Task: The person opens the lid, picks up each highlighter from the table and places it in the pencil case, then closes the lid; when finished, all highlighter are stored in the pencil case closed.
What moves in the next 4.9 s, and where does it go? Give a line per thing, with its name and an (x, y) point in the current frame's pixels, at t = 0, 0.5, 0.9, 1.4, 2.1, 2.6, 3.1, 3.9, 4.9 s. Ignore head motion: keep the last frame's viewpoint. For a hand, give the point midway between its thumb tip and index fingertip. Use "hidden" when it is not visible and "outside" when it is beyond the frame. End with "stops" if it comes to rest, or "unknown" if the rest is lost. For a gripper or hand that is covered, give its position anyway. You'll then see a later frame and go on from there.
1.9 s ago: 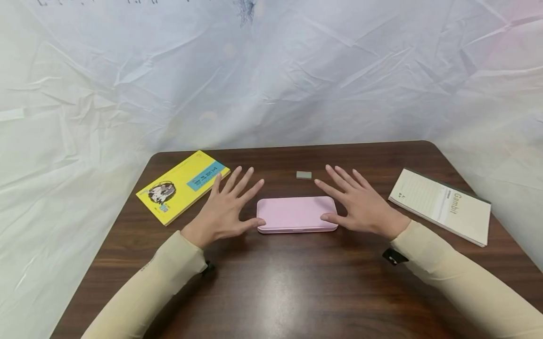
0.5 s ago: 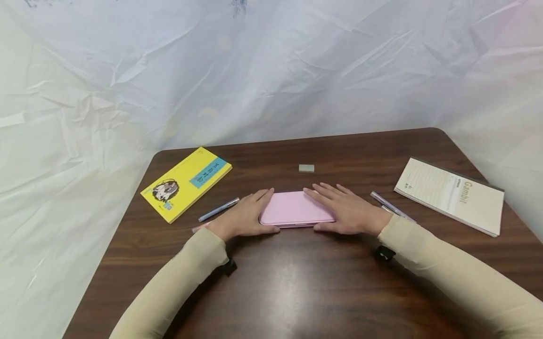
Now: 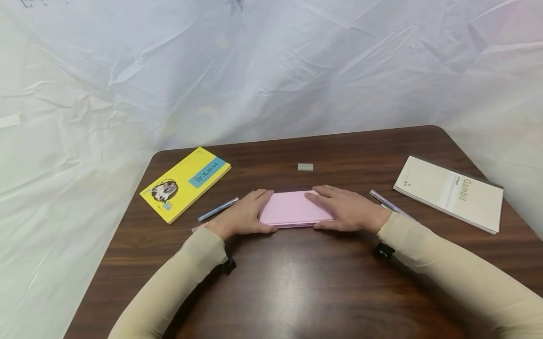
right hand: (313, 211) (313, 212) (313, 212) (314, 209) (316, 205) (323, 181) (330, 165) (330, 171) (355, 168)

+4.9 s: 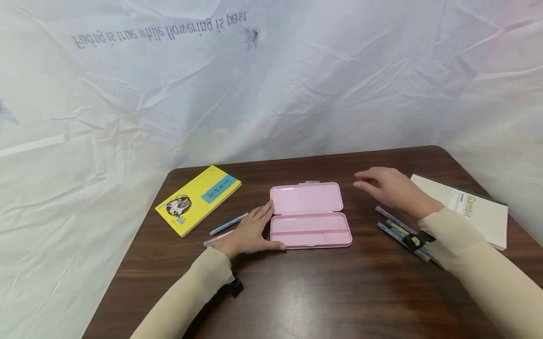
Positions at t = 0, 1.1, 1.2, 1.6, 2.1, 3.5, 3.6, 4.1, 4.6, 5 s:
blue highlighter: (397, 239) (397, 239) (397, 239) (397, 239) (404, 245) (351, 203) (340, 204) (309, 217) (300, 221) (298, 222)
right hand: (359, 182) (422, 257) (424, 260) (430, 266) (432, 272) (375, 217) (363, 218) (331, 222) (319, 226) (318, 226)

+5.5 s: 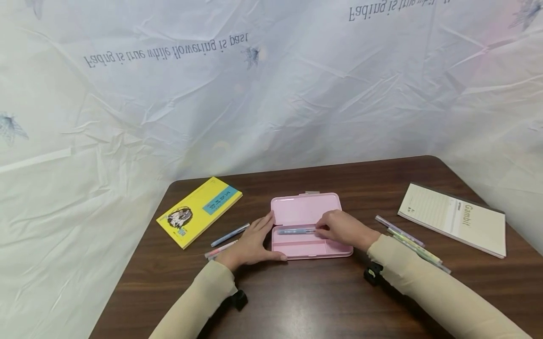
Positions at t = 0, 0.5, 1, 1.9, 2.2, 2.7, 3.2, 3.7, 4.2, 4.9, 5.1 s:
green highlighter: (428, 261) (428, 261) (428, 261) (428, 261) (428, 261) (420, 256) (417, 255) (391, 227) (354, 214) (310, 223) (303, 226)
right hand: (318, 235) (317, 235) (332, 217) (432, 254) (445, 270) (446, 275) (447, 272) (420, 242) (381, 224) (335, 227) (327, 229)

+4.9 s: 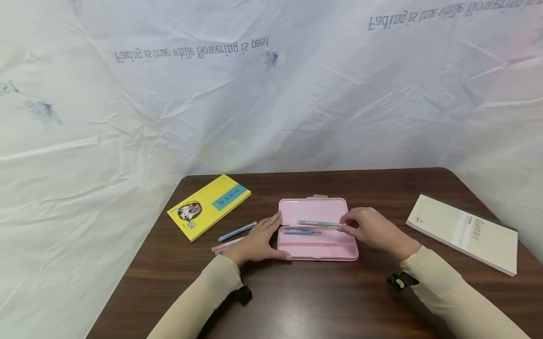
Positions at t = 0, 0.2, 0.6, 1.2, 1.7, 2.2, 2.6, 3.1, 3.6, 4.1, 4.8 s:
green highlighter: (320, 223) (312, 226) (305, 231) (303, 236) stops
right hand: (343, 231) (334, 232) (326, 237) (323, 241) (324, 243) (325, 242) (332, 229) (370, 226) (408, 240) (445, 266) (447, 275)

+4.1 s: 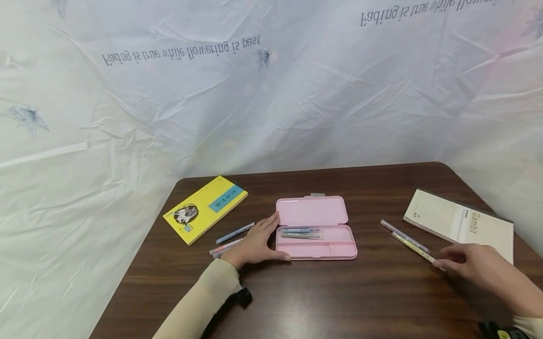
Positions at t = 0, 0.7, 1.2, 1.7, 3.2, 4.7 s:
yellow highlighter: (417, 251) (417, 251) (411, 243) (372, 223) (301, 236) (301, 239)
right hand: (443, 262) (445, 270) (437, 259) (394, 236) (321, 240) (321, 238)

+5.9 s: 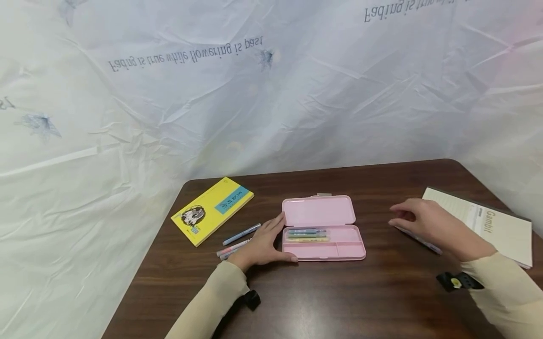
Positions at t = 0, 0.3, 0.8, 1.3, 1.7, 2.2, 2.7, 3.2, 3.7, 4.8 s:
purple highlighter: (416, 237) (416, 237) (416, 237) (415, 236) (414, 234) (389, 217) (354, 213) (323, 218) (309, 229) (306, 235)
right hand: (395, 220) (422, 233) (435, 250) (437, 251) (436, 247) (412, 233) (371, 224) (343, 227) (330, 235) (323, 240)

